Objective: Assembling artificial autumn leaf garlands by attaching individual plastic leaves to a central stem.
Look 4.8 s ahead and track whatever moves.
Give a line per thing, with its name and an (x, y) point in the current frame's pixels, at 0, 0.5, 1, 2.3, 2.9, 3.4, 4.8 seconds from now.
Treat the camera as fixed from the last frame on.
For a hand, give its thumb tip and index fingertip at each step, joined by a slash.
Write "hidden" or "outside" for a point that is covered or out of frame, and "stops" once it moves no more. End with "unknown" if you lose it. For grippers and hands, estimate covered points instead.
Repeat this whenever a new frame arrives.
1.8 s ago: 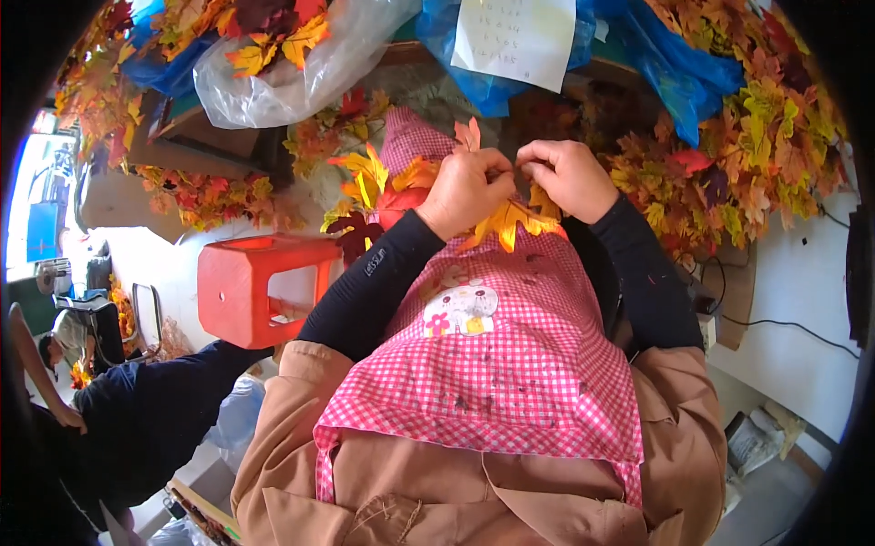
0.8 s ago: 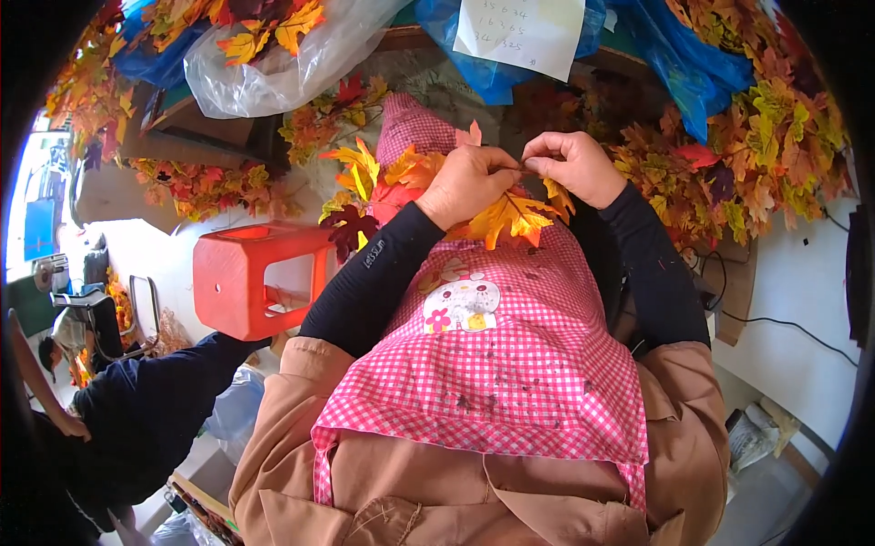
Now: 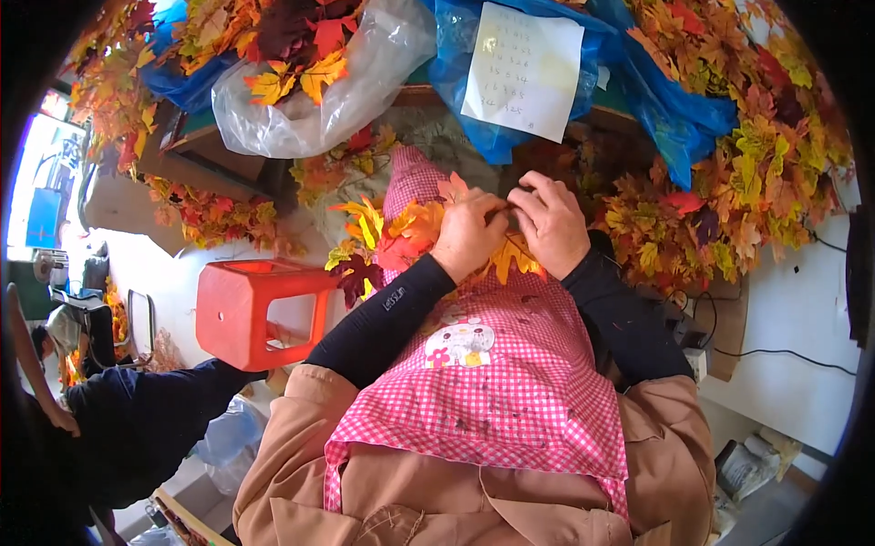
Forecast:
autumn leaf garland on a brown stem: (424, 232) (426, 231) (445, 235) (443, 232) (445, 234) (454, 234) (443, 216)
left hand: (502, 216)/(502, 208) (509, 211)/(510, 203) (499, 207)/(511, 203) (468, 235)/(484, 197) (470, 232)/(496, 195) (496, 237)/(497, 226) (517, 209)/(525, 200)
right hand: (522, 212)/(517, 200) (536, 201)/(533, 196) (541, 204)/(529, 200) (570, 192)/(555, 191) (570, 195)/(555, 196) (572, 197)/(554, 193) (560, 211)/(547, 203)

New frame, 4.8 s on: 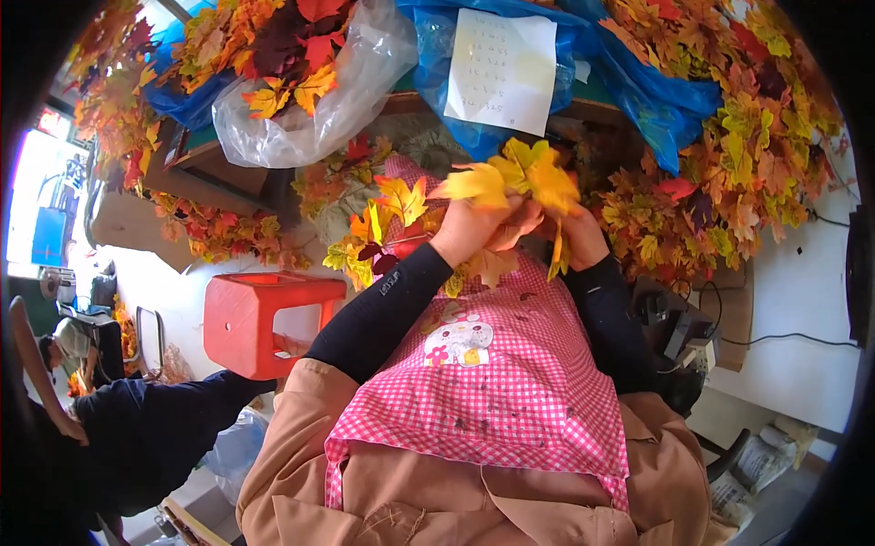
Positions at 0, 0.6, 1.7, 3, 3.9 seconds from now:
autumn leaf garland on a brown stem: (437, 218) (433, 220) (436, 220) (395, 242) (412, 241)
yellow-orange maple leaf sprig: hidden hidden hidden (304, 94) (339, 91)
left hand: (508, 208)/(516, 198) (504, 194)/(511, 202) (538, 222)/(549, 211) (489, 240)/(489, 233) (481, 250)/(484, 243)
right hand: (551, 207)/(538, 200) (543, 206)/(539, 200) (531, 211)/(526, 203) (315, 103)/(315, 97) (366, 138)/(371, 130)

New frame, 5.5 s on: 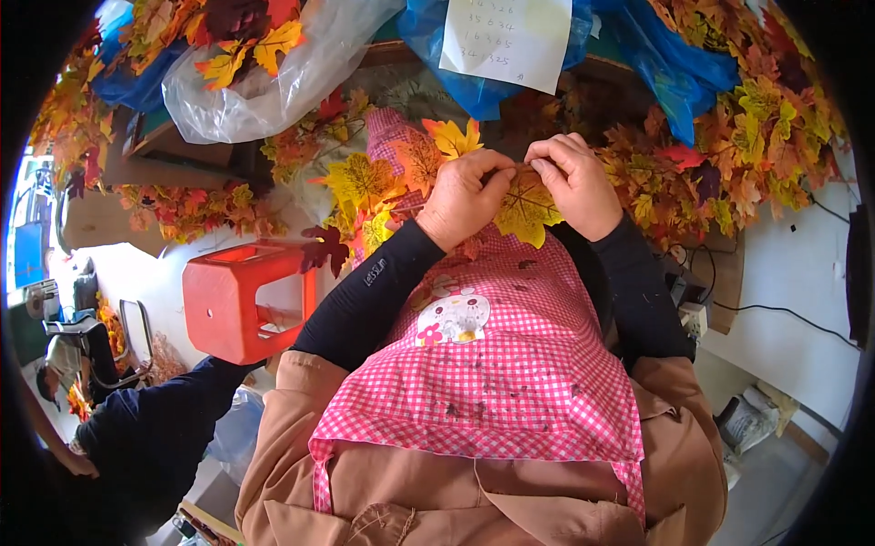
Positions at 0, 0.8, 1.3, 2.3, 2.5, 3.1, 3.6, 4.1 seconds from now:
autumn leaf garland on a brown stem: (414, 188) (415, 187) (416, 188) (410, 184) (412, 178) (399, 187) (397, 198) (391, 200)
yellow-orange maple leaf sprig: hidden hidden hidden (539, 210) (533, 218) (531, 214) (511, 231) (510, 228)
left hand: (507, 173)/(510, 167) (514, 173)/(514, 168) (512, 183)/(511, 178) (510, 188)/(515, 170) (521, 182)/(516, 173) (509, 179)/(505, 170) (501, 203)/(496, 196) (497, 199)/(494, 194)
right hand: (538, 163)/(535, 157) (539, 161)/(536, 154) (534, 173)/(531, 166) (543, 159)/(534, 159) (536, 174)/(526, 170) (543, 156)/(527, 164) (328, 13)/(335, 13) outside

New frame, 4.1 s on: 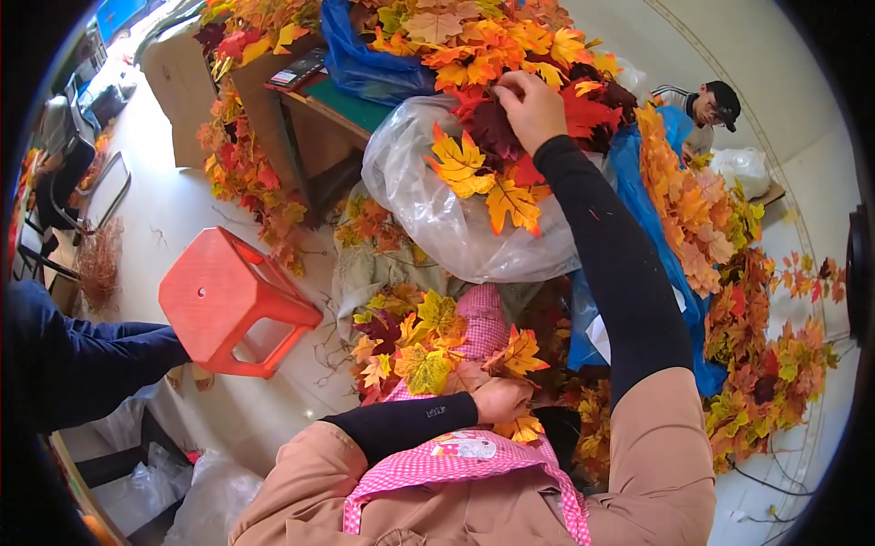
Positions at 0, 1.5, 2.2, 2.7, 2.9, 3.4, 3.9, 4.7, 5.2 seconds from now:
autumn leaf garland on a brown stem: (444, 352) (482, 365) (502, 373) (501, 371) (502, 371) (499, 372) (493, 370) (504, 375) (499, 382)
yellow-orange maple leaf sprig: (520, 429) hidden (559, 434) (557, 432) (556, 434) (548, 441) (545, 433) (583, 385) hidden
burgundy and red maple leaf sprig: (495, 123) (529, 454) (586, 426) (584, 426) (582, 428) (568, 435) (572, 430) (579, 423) (579, 433)
left hand: (524, 405)/(523, 399) (499, 416)/(509, 402) (572, 406)/(576, 400) (571, 403)/(574, 397) (570, 406)/(573, 400) (563, 408)/(566, 403) (561, 396)/(557, 395) (566, 398)/(570, 391) (576, 437)/(583, 417)
right hand: (499, 88)/(503, 82) (524, 425)/(523, 420) (595, 404)/(594, 399) (593, 403)/(592, 398) (590, 405)/(591, 398) (578, 409)/(579, 403) (569, 405)/(573, 399) (590, 419)/(590, 415) (596, 414)/(596, 411)

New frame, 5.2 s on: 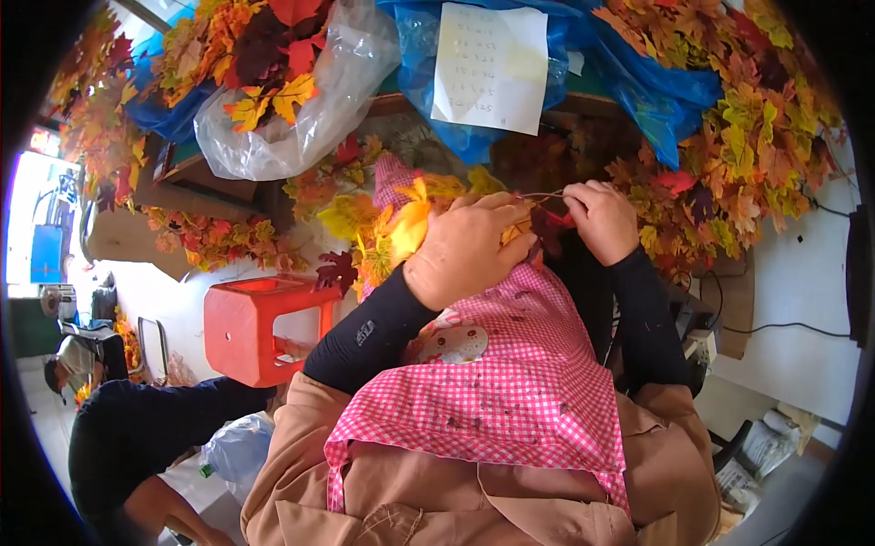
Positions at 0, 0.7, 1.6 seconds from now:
autumn leaf garland on a brown stem: (403, 229) (425, 233) (418, 232)
burgundy and red maple leaf sprig: (550, 229) (529, 237) (527, 254)
left hand: (526, 235)/(525, 208) (523, 200)/(524, 198) (507, 235)/(506, 234)
right hand: (568, 198)/(568, 195) (550, 210)/(546, 196) (672, 56)/(665, 53)

